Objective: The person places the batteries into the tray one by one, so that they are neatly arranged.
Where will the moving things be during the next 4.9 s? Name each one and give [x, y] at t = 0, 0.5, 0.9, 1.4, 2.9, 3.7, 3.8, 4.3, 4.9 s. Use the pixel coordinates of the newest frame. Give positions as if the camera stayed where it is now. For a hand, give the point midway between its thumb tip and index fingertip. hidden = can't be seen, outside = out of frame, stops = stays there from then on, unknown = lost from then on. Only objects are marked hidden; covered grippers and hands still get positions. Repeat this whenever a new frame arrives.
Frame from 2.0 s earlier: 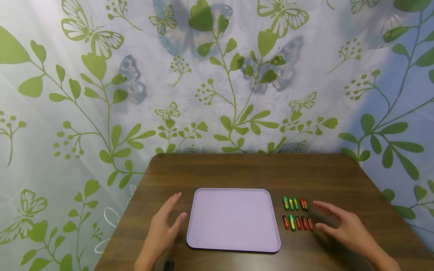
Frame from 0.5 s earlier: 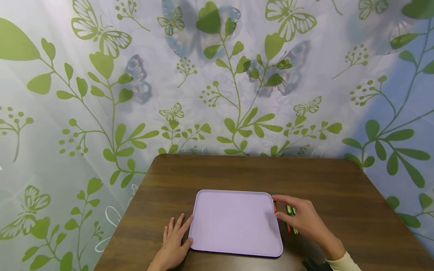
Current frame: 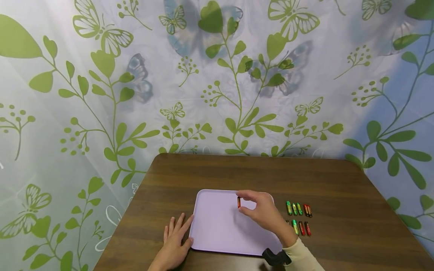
red and black battery: [239, 202] [212, 209] [201, 215] [197, 217] stops
right hand: [241, 203] [214, 208] [202, 214] [197, 215] [268, 207] [312, 222] [313, 224] [309, 227] [308, 225]

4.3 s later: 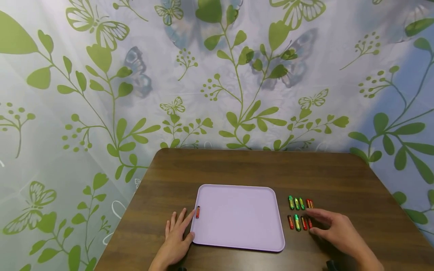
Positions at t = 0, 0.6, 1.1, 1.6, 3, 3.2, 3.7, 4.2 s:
red and black battery: [310, 223] [308, 221] [286, 206] [252, 197] [201, 212] stops
right hand: [311, 223] [309, 221] [287, 206] [253, 197] [201, 212] [200, 212] [202, 212] [218, 210]

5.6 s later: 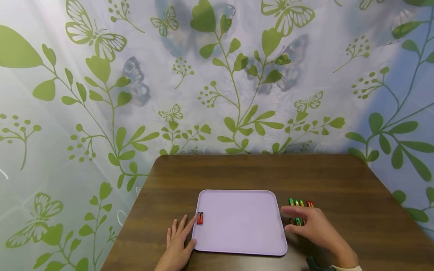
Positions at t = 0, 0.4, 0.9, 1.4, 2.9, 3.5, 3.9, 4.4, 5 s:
red and black battery: [304, 225] [304, 225] [309, 227] [308, 228] [307, 227] [267, 209] [234, 205] [213, 216] [206, 219]
right hand: [286, 220] [301, 225] [308, 227] [308, 228] [308, 228] [269, 210] [236, 205] [214, 216] [207, 220]

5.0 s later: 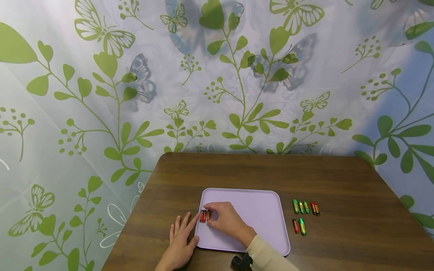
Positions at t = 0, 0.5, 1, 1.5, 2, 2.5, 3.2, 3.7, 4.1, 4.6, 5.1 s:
green and yellow battery: [302, 227] [302, 227] [302, 227] [302, 227] [302, 227] [302, 227] [302, 227] [295, 217] [273, 208] [245, 204] [228, 205]
right hand: [209, 216] [211, 214] [235, 210] [263, 214] [288, 222] [302, 225] [302, 227] [296, 217] [274, 209] [246, 206] [229, 206]

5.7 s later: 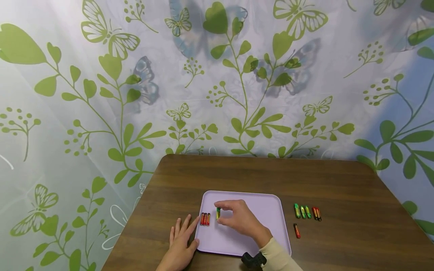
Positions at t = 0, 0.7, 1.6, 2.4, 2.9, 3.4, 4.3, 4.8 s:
green and yellow battery: [218, 213] [211, 218] stops
red and black battery: [297, 230] [297, 230] [297, 230] [297, 230] [297, 230] [297, 230] [296, 227] [280, 216]
right hand: [219, 214] [211, 219] [226, 211] [257, 214] [275, 218] [296, 223] [296, 227] [282, 217]

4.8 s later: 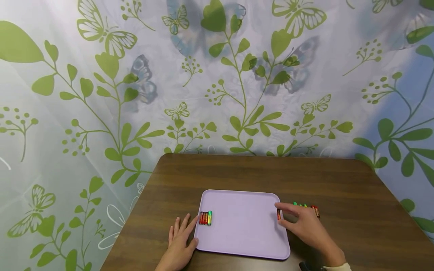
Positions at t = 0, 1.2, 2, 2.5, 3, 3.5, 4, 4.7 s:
red and black battery: [279, 215] [224, 211] [213, 218] stops
right hand: [281, 216] [225, 212] [213, 218] [220, 215] [249, 212] [281, 210] [311, 210] [317, 212]

